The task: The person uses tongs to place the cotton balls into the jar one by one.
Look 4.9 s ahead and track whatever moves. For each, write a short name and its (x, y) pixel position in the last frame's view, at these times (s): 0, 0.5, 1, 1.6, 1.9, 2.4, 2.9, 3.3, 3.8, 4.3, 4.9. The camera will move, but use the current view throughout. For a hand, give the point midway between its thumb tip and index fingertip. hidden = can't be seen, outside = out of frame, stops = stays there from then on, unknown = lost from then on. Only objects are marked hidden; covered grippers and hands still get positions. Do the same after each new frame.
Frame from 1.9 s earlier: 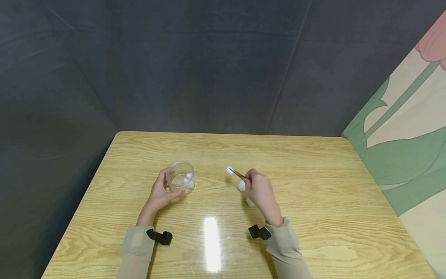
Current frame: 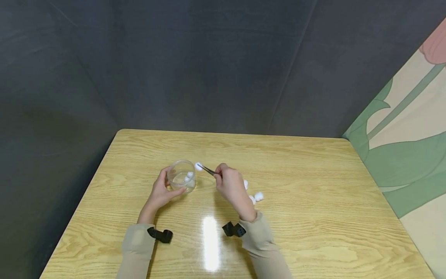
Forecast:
metal tweezers: (208, 170) (198, 172) (195, 173) (200, 172) (204, 172) (211, 171) (217, 171) (221, 172) (230, 174) (238, 177) (246, 181)
white cotton ball: (199, 167) (189, 168) hidden hidden hidden hidden hidden hidden hidden hidden hidden
right hand: (221, 174) (212, 176) (209, 177) (213, 177) (217, 177) (225, 177) (230, 178) (235, 179) (243, 181) (252, 183) (260, 187)

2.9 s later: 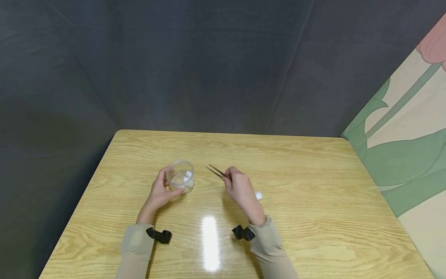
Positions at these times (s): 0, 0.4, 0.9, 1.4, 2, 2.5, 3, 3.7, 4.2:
metal tweezers: (216, 171) (221, 172) (229, 174) (237, 177) (245, 181) (250, 186) (252, 189) (251, 190) (250, 186)
right hand: (229, 178) (234, 179) (242, 180) (251, 183) (259, 187) (264, 192) (265, 195) (264, 195) (264, 191)

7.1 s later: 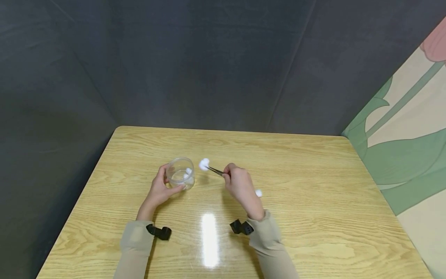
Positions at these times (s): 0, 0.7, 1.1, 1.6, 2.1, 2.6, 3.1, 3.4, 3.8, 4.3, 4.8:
metal tweezers: (215, 170) (203, 169) (197, 170) (198, 170) (202, 171) (208, 173) (216, 175) (221, 177) (226, 179) (235, 180) (242, 184)
white cotton ball: (204, 164) (192, 164) (186, 166) hidden hidden hidden hidden hidden hidden hidden hidden
right hand: (229, 174) (218, 173) (212, 174) (211, 174) (216, 175) (221, 178) (229, 181) (234, 182) (240, 185) (249, 185) (256, 190)

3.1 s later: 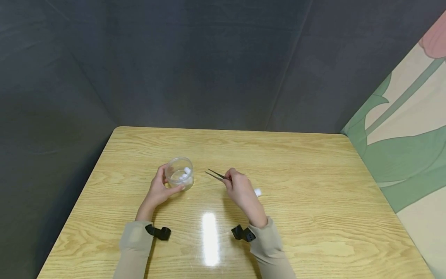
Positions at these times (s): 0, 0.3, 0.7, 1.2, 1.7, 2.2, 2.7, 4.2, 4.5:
metal tweezers: (215, 174) (220, 176) (226, 179) (235, 179) (242, 183) (251, 189) (256, 199) (258, 195) (257, 193)
right hand: (228, 180) (233, 182) (240, 184) (248, 184) (256, 189) (264, 195) (270, 205) (272, 201) (271, 199)

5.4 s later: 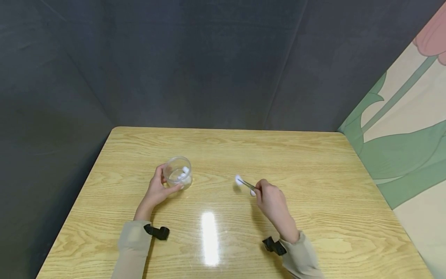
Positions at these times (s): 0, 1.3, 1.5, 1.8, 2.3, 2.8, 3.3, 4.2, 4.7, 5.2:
metal tweezers: (247, 184) (228, 178) (224, 177) (219, 175) (210, 173) (199, 171) (191, 170) (198, 169) (205, 171) (211, 171)
white cotton ball: (239, 180) (218, 174) (215, 173) (210, 171) (200, 170) (188, 168) (182, 168) stops
right hand: (261, 190) (242, 183) (238, 182) (233, 179) (224, 177) (213, 175) (206, 175) (210, 175) (218, 176) (224, 177)

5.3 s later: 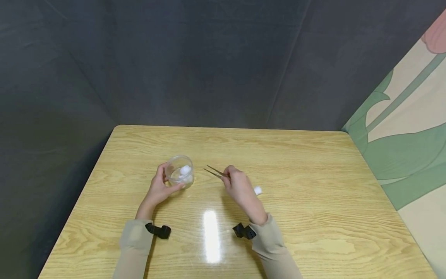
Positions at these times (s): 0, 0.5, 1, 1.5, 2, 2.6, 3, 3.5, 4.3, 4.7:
metal tweezers: (214, 171) (220, 171) (229, 173) (237, 177) (247, 182) (260, 186) (267, 191) (269, 194) (265, 197) (265, 194)
right hand: (227, 177) (234, 177) (243, 180) (251, 183) (260, 188) (274, 192) (280, 196) (282, 201) stops

